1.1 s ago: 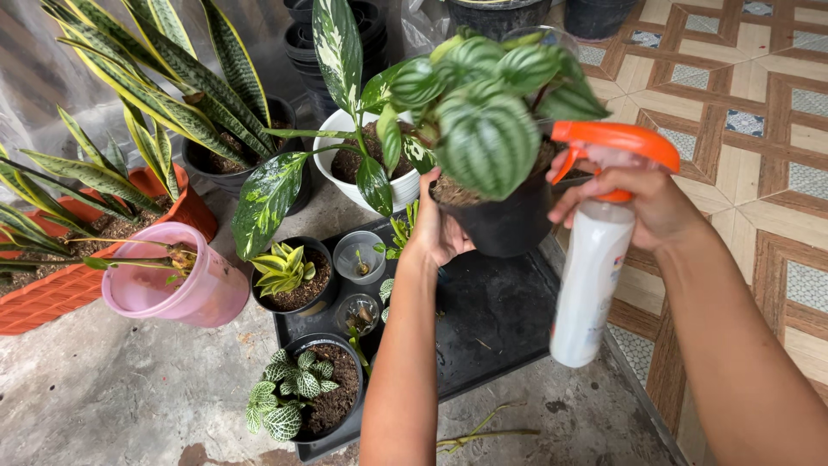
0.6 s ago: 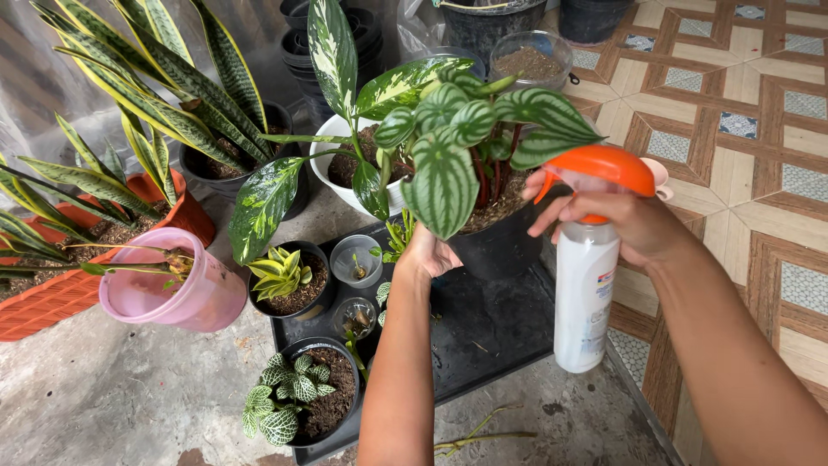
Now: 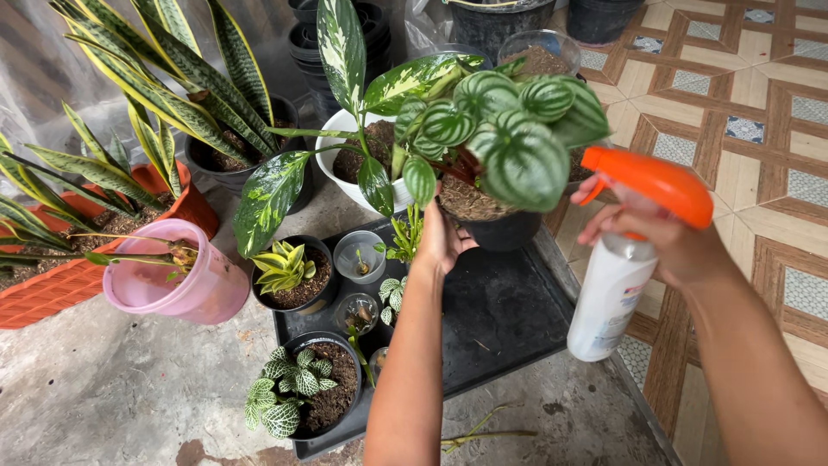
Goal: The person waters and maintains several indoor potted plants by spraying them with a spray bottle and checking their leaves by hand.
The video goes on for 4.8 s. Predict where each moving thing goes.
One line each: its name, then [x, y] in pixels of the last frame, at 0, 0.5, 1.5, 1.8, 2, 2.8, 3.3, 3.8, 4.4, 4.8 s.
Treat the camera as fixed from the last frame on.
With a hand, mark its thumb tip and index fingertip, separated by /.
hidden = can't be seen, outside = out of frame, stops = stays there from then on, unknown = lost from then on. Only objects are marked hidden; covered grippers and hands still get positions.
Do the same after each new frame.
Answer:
watermelon peperomia in black pot: [495, 162] [499, 179] [539, 199] [518, 230] [518, 233] [514, 250] [521, 250] [526, 242] stops
white spray bottle with orange trigger: [620, 261] [632, 236] [653, 274] [631, 306] [656, 282] [671, 285] stops
left hand: [433, 185]/[471, 192] [452, 209]/[461, 207] [496, 232]/[504, 229] [486, 261]/[490, 261] [484, 265]/[489, 263] [485, 286]/[478, 282] [476, 279]/[478, 270] [550, 283]/[538, 284] [534, 274]/[538, 275] [529, 274]/[535, 275]
right hand: [615, 224]/[592, 173] [630, 171]/[616, 156] [639, 231]/[633, 210] [643, 258]/[655, 252] [650, 250]/[696, 249] [576, 275]/[589, 253] [541, 306]/[541, 290] [557, 285]/[553, 279] [550, 280]/[561, 270] [552, 279]/[564, 268]

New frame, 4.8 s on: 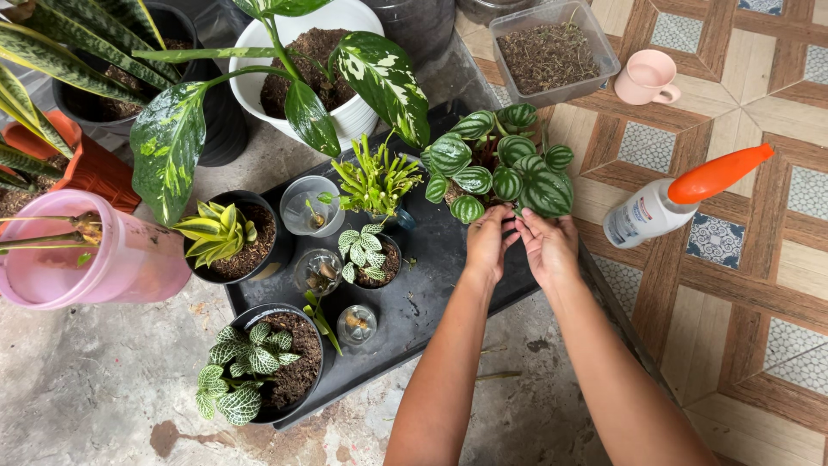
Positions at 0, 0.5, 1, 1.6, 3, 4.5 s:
watermelon peperomia in black pot: [495, 168] [495, 168] [495, 168] [495, 168] [472, 170] [456, 168]
white spray bottle with orange trigger: [664, 203] [664, 203] [664, 203] [664, 203] [568, 263] [522, 256]
left hand: [504, 206]/[511, 207] [513, 207]/[517, 205] [508, 206]/[512, 202] [502, 231]/[501, 230] [459, 228]/[433, 206] [443, 213]/[451, 207]
right hand: [529, 212]/[542, 196] [527, 209]/[541, 195] [532, 203]/[548, 190] [566, 238]/[584, 227] [550, 225]/[546, 200] [512, 219]/[510, 193]

